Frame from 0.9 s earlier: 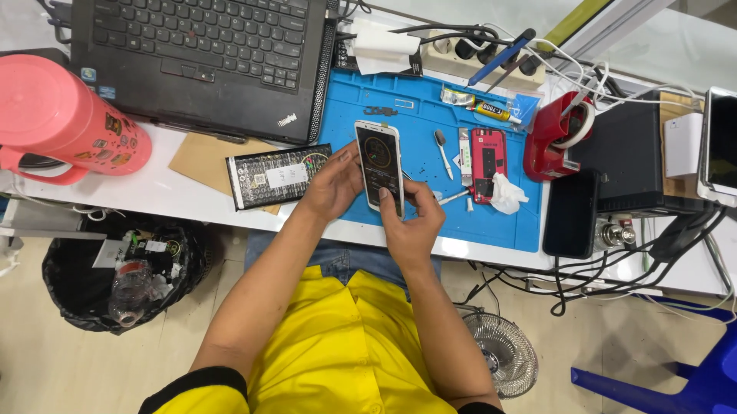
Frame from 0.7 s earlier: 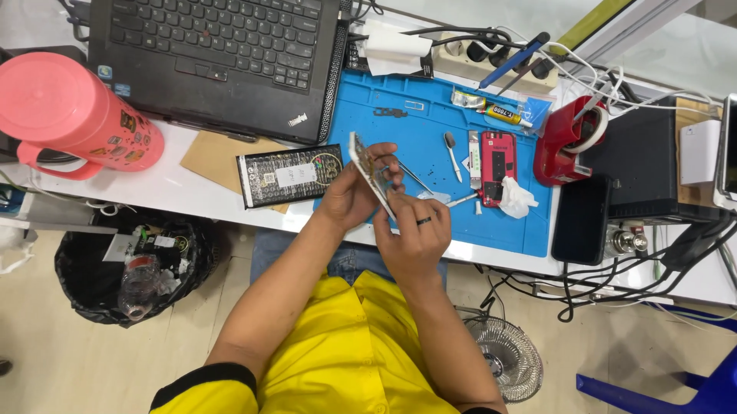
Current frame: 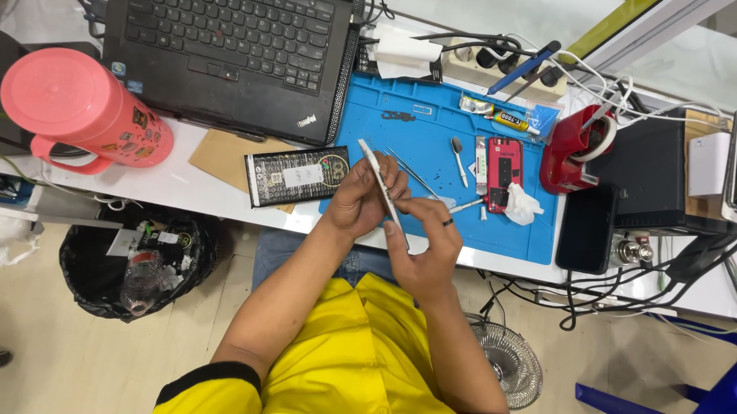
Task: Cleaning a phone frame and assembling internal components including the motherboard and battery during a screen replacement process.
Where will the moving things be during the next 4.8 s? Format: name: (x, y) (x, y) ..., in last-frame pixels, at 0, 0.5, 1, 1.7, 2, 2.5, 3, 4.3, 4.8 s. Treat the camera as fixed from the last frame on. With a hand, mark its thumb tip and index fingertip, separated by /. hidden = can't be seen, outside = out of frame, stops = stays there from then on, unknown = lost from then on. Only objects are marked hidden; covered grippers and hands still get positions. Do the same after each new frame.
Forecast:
white smartphone with printed screen film: (381, 187) (402, 201) (400, 201) (413, 171) (414, 173) (414, 170) (413, 168) (506, 190) (461, 172)
black charging cable: hidden (409, 266) (408, 265) (410, 257) (408, 259) (410, 257) (407, 255) (459, 274) (428, 259)
left hand: (374, 172)/(381, 177) (401, 184)/(407, 188) (401, 187)/(409, 186) (423, 148)/(423, 154) (423, 150)/(423, 155) (424, 147)/(424, 152) (414, 150)/(418, 138) (317, 217)/(327, 183) (440, 172)/(444, 151)
right hand: (393, 217)/(396, 204) (432, 210)/(426, 207) (427, 210)/(424, 211) (420, 196)/(421, 183) (420, 197)/(420, 187) (427, 199)/(422, 183) (415, 189)/(417, 180) (502, 210)/(506, 199) (456, 195)/(463, 186)

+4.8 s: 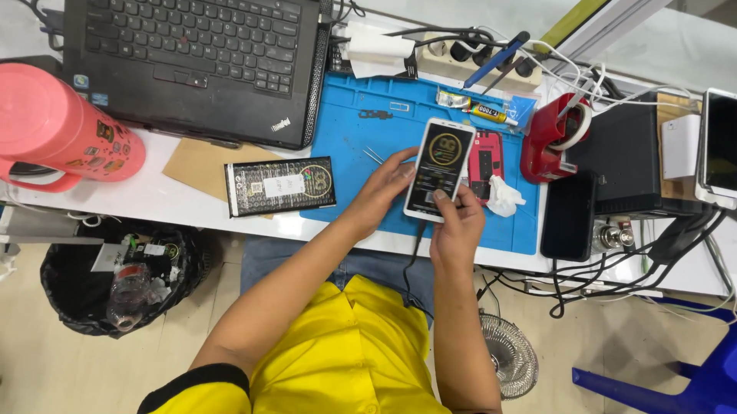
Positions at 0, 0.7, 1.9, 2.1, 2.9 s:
white smartphone with printed screen film: (440, 170) (349, 168) stops
metal tweezers: (379, 159) (409, 157) (494, 96) (496, 97) hidden
black charging cable: (412, 259) (373, 257) stops
left hand: (418, 171)/(422, 150) (346, 169)/(352, 154) (344, 171)/(351, 155) stops
right hand: (437, 193)/(444, 184) (425, 171)/(424, 168) (516, 94)/(517, 94) (514, 88)/(514, 92) (448, 205)/(443, 197)

